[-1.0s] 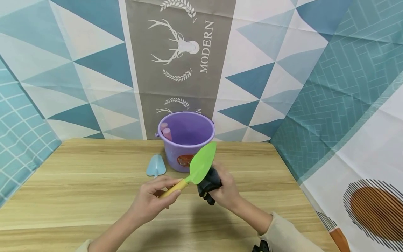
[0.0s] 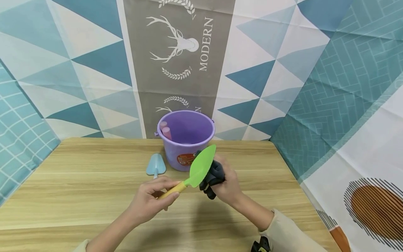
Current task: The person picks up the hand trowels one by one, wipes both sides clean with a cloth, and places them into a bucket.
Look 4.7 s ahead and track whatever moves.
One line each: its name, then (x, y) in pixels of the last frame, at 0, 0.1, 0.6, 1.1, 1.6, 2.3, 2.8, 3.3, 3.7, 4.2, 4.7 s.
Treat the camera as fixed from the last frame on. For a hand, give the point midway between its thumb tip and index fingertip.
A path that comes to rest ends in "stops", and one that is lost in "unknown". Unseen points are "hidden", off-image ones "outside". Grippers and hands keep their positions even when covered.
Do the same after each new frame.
green trowel with yellow handle: (191, 178) (191, 179) (193, 176) (187, 173) (188, 172) (189, 169) (182, 165) (179, 162) (177, 161) (171, 156) (170, 152)
dark gray cloth: (213, 176) (211, 179) (204, 183) (214, 172) (214, 170) (202, 183) (203, 181) (209, 179) stops
left hand: (175, 192) (176, 192) (177, 190) (171, 187) (173, 186) (174, 183) (169, 179) (165, 177) (159, 175) (154, 172) (150, 163)
right hand: (205, 168) (203, 170) (197, 173) (207, 164) (207, 163) (197, 176) (196, 176) (201, 176) stops

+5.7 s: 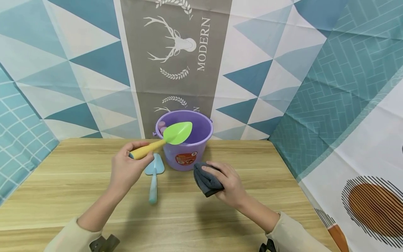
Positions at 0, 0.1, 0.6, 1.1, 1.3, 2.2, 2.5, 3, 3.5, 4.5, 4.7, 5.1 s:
dark gray cloth: (208, 180) (209, 180) (207, 182) (207, 185) (207, 186) (206, 187) stops
left hand: (145, 150) (146, 148) (150, 141) (153, 138) (155, 135) (159, 129) (159, 128) (161, 128) (162, 128) (166, 129) stops
right hand: (203, 177) (203, 177) (203, 178) (201, 182) (201, 183) (200, 186) (199, 186) stops

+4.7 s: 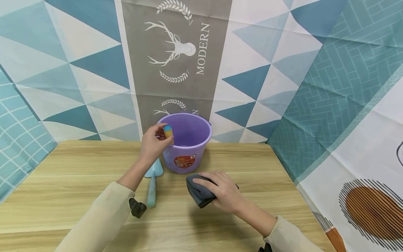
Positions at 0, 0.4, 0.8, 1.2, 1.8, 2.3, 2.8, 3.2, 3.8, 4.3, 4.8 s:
left hand: (166, 132) (166, 132) (166, 133) (165, 134) (164, 133) (161, 133) (158, 134) (153, 137) (142, 153) (139, 168) (142, 178)

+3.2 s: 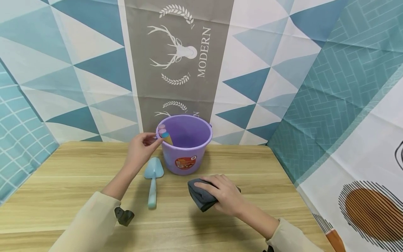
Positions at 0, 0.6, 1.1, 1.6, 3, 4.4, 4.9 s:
left hand: (154, 138) (144, 154) (140, 168) (143, 178) (146, 190) (139, 188) (141, 193)

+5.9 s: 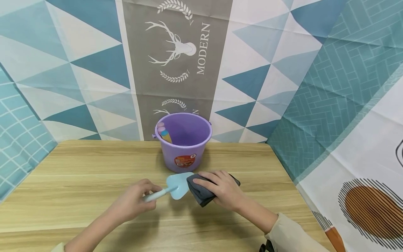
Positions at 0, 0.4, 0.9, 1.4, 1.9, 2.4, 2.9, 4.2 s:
light blue trowel: (167, 190) (172, 191) (179, 193) (182, 193) (181, 191) (179, 187) stops
dark gray cloth: (206, 188) (205, 187) (203, 186) (207, 186) (216, 183) (218, 179) (207, 182) (209, 184)
left hand: (153, 199) (158, 199) (166, 199) (168, 201) (167, 199) (166, 195) stops
right hand: (196, 188) (193, 186) (187, 185) (188, 188) (198, 184) (199, 179) (186, 181) (188, 183)

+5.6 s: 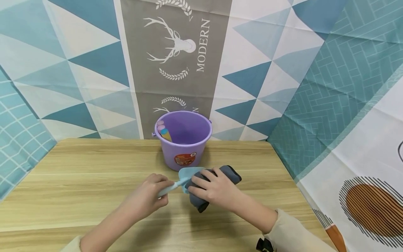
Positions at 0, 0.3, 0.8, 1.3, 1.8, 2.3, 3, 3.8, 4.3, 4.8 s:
dark gray cloth: (210, 186) (209, 186) (224, 174) (214, 184) (213, 185) (226, 177) (210, 180) (224, 176) (227, 175) (226, 174)
left hand: (165, 191) (168, 192) (165, 191) (165, 189) (168, 190) (164, 192) (173, 195) (167, 194) (163, 194) (159, 193)
right hand: (188, 189) (188, 189) (203, 175) (192, 184) (193, 187) (205, 177) (188, 180) (204, 174) (208, 174) (214, 173)

